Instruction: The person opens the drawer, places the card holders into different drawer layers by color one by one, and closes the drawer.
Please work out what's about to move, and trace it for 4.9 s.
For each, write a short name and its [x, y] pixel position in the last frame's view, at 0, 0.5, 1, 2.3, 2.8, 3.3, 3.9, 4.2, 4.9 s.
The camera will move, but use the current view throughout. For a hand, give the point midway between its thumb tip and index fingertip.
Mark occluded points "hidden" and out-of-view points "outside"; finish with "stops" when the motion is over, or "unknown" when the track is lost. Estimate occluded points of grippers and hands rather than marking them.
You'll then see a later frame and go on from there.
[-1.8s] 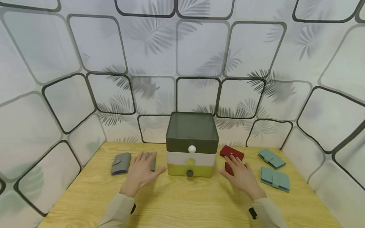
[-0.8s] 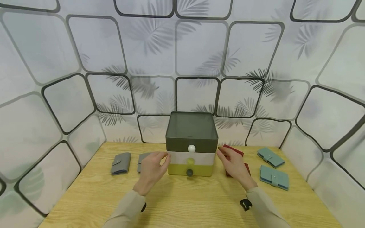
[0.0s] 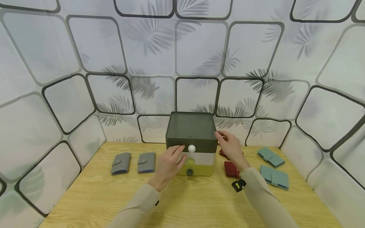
dark green drawer with white knob: [192, 146] [192, 145] [192, 145] [192, 151] [192, 155] [192, 158] stops
left hand: [186, 151] [194, 151] [194, 149] [195, 158] [195, 164] [195, 170] [195, 173] [194, 174] [160, 152]

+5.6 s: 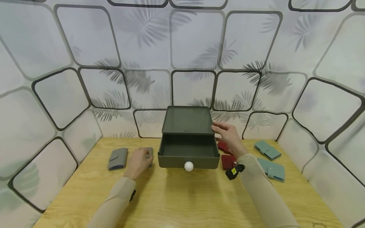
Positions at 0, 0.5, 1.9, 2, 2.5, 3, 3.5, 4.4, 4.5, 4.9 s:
gray card holder: [148, 155] [147, 155] [148, 154] [148, 154] [144, 145] [142, 135] [147, 132] [171, 146] [172, 146] [174, 144]
left hand: [151, 156] [150, 158] [148, 155] [147, 154] [143, 144] [140, 136] [143, 135] [166, 145] [168, 145] [178, 143]

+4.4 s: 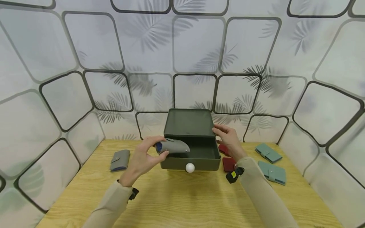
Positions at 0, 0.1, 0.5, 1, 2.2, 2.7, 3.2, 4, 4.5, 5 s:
left hand: [168, 147] [170, 146] [179, 144] [179, 145] [164, 142] [150, 147] [139, 153] [125, 163] stops

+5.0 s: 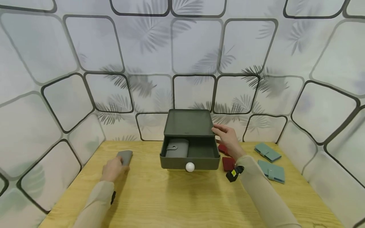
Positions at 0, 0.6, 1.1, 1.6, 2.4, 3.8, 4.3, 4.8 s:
gray card holder: [125, 158] [128, 158] [129, 159] [130, 156] [132, 141] [157, 132] [168, 135] [180, 142]
left hand: [125, 165] [126, 165] [125, 165] [125, 161] [127, 146] [148, 139] [158, 142] [169, 146]

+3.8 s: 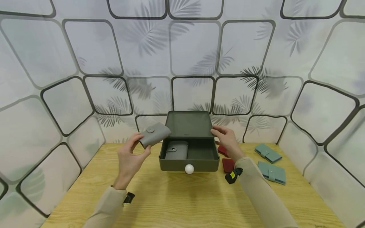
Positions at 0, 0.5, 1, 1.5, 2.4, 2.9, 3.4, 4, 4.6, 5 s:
gray card holder: [155, 134] [165, 136] [178, 143] [182, 150] [189, 152] [189, 151] [188, 147] stops
left hand: [147, 141] [157, 143] [168, 148] [176, 149] [182, 145] [175, 147] [177, 155] [193, 172] stops

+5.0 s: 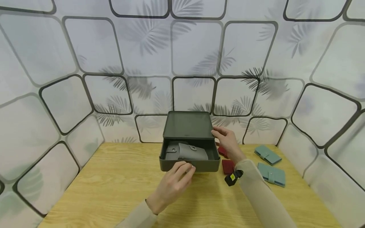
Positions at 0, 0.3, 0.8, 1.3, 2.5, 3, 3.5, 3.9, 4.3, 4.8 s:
dark green drawer with white knob: [190, 161] [190, 158] [189, 152] [189, 147] [189, 143] stops
left hand: [193, 171] [193, 167] [192, 158] [191, 155] [191, 149] [191, 149] [189, 149] [182, 146] [176, 143] [170, 136]
right hand: [212, 128] [212, 128] [212, 128] [212, 128] [212, 128] [212, 128] [215, 137] [215, 146] [213, 153] [203, 160]

